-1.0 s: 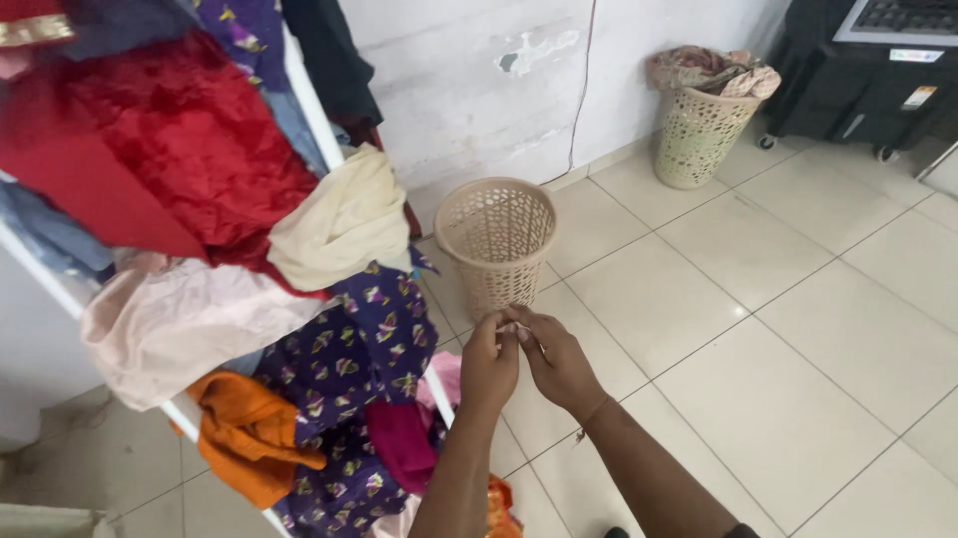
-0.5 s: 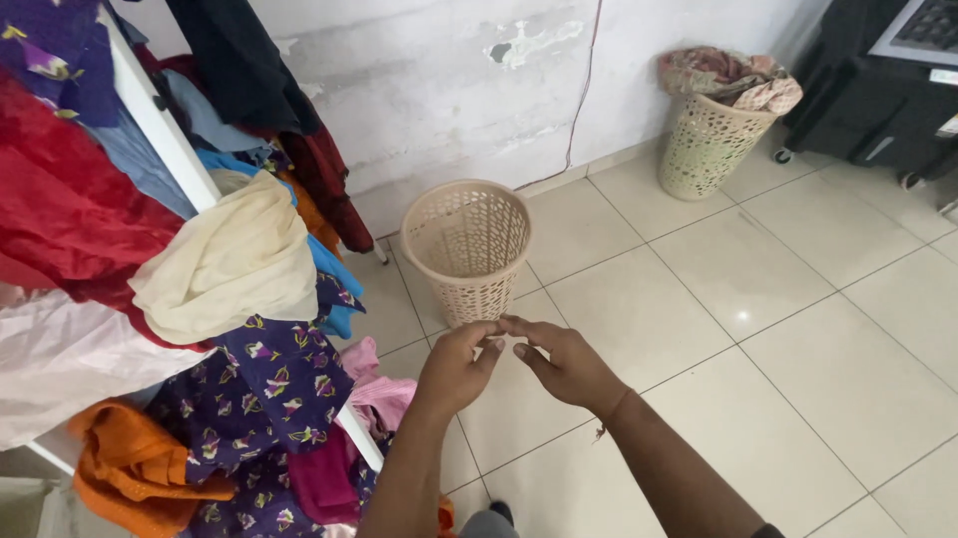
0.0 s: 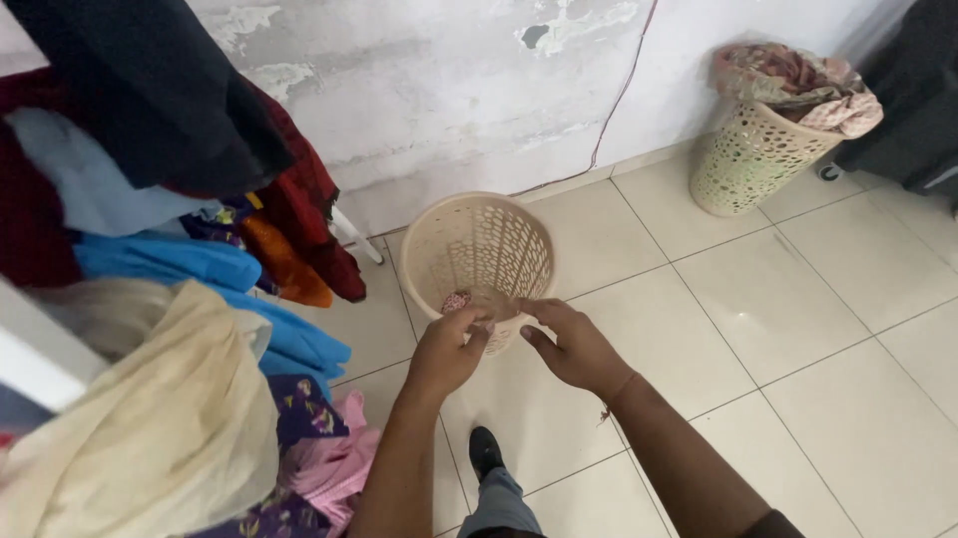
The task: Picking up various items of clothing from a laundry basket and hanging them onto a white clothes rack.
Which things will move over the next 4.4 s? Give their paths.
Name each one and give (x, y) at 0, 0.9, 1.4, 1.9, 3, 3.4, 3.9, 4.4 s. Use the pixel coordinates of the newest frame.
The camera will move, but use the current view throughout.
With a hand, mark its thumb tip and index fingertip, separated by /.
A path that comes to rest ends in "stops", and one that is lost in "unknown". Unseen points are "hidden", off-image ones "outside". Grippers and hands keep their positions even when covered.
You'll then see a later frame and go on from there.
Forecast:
white cloth with pink pattern: (455, 302) (455, 302) (455, 302) hidden hidden (459, 287) (500, 279) (484, 241)
left hand: (490, 328)/(490, 314) (470, 255)/(458, 252) (459, 270)/(449, 276) (447, 275)/(439, 282) (451, 280)/(438, 279) (462, 285)/(447, 279) (490, 253)/(488, 251) (457, 238)/(446, 235)
right hand: (526, 334)/(513, 305) (487, 250)/(482, 240) (480, 277)/(468, 269) (461, 274)/(451, 270) (456, 274)/(454, 274) (469, 289)/(466, 289) (495, 248)/(493, 246) (515, 206)/(505, 202)

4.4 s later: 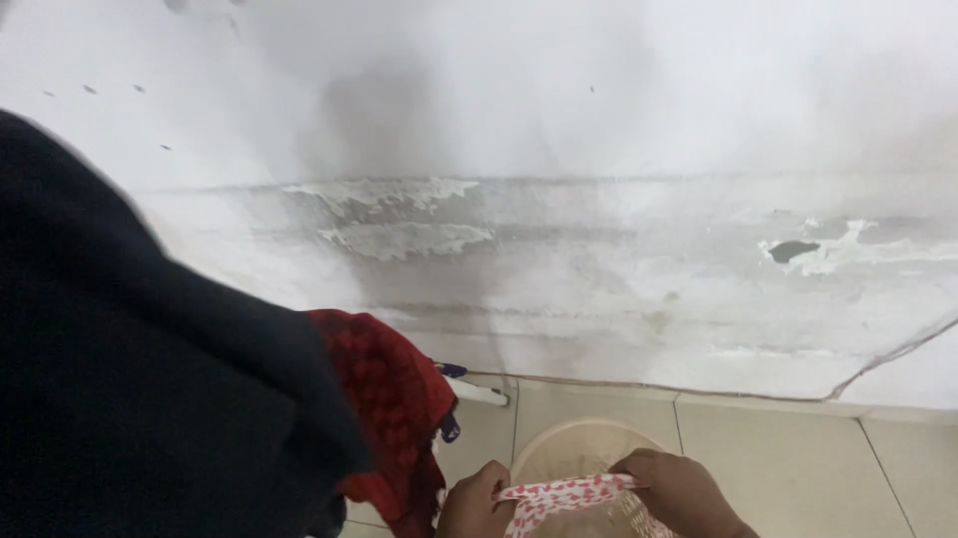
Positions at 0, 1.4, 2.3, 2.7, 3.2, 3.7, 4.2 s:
white cloth with pink pattern: (566, 495) outside (135, 442) (79, 505) outside stops
left hand: (515, 503)/(501, 489) outside (203, 471)/(212, 471) (220, 496)/(186, 503) outside outside unknown
right hand: (622, 488)/(610, 469) outside (162, 321)/(184, 310) (147, 341)/(154, 330) outside/(157, 481) outside unknown

